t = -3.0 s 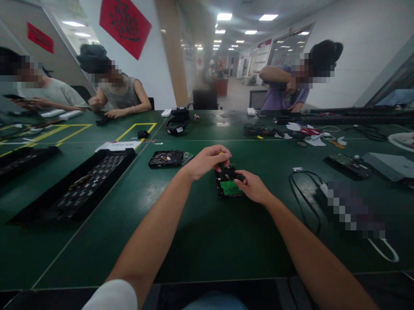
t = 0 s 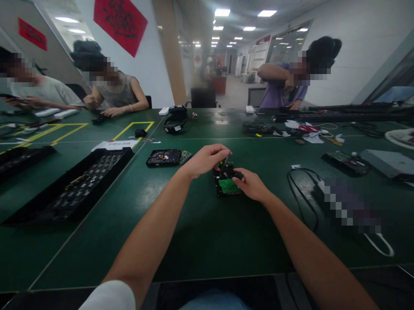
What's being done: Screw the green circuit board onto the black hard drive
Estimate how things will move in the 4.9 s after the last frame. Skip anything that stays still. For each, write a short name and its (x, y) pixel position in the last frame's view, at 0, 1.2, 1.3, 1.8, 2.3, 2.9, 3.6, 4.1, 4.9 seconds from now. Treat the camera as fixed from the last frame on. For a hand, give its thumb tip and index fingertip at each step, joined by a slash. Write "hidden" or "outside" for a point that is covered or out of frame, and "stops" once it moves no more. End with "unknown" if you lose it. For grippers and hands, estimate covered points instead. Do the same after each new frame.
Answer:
left hand: (230, 152)/(232, 156) (230, 146)/(225, 161) (226, 145)/(226, 161) (230, 149)/(232, 160) (228, 148)/(226, 151) (225, 150)/(228, 154) stops

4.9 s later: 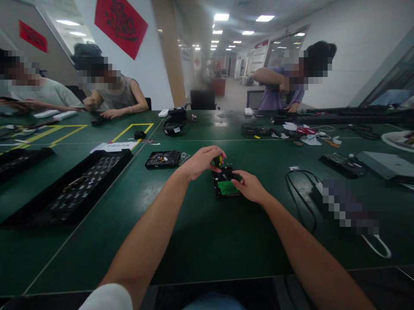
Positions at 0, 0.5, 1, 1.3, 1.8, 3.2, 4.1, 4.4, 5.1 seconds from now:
left hand: (223, 152)/(225, 156) (221, 149)/(224, 153) (224, 149)/(227, 155) (225, 148)/(228, 156) (229, 155)/(230, 158) (227, 157)/(229, 159) (227, 156)/(224, 161) (224, 166)/(224, 159) (223, 166)/(221, 159)

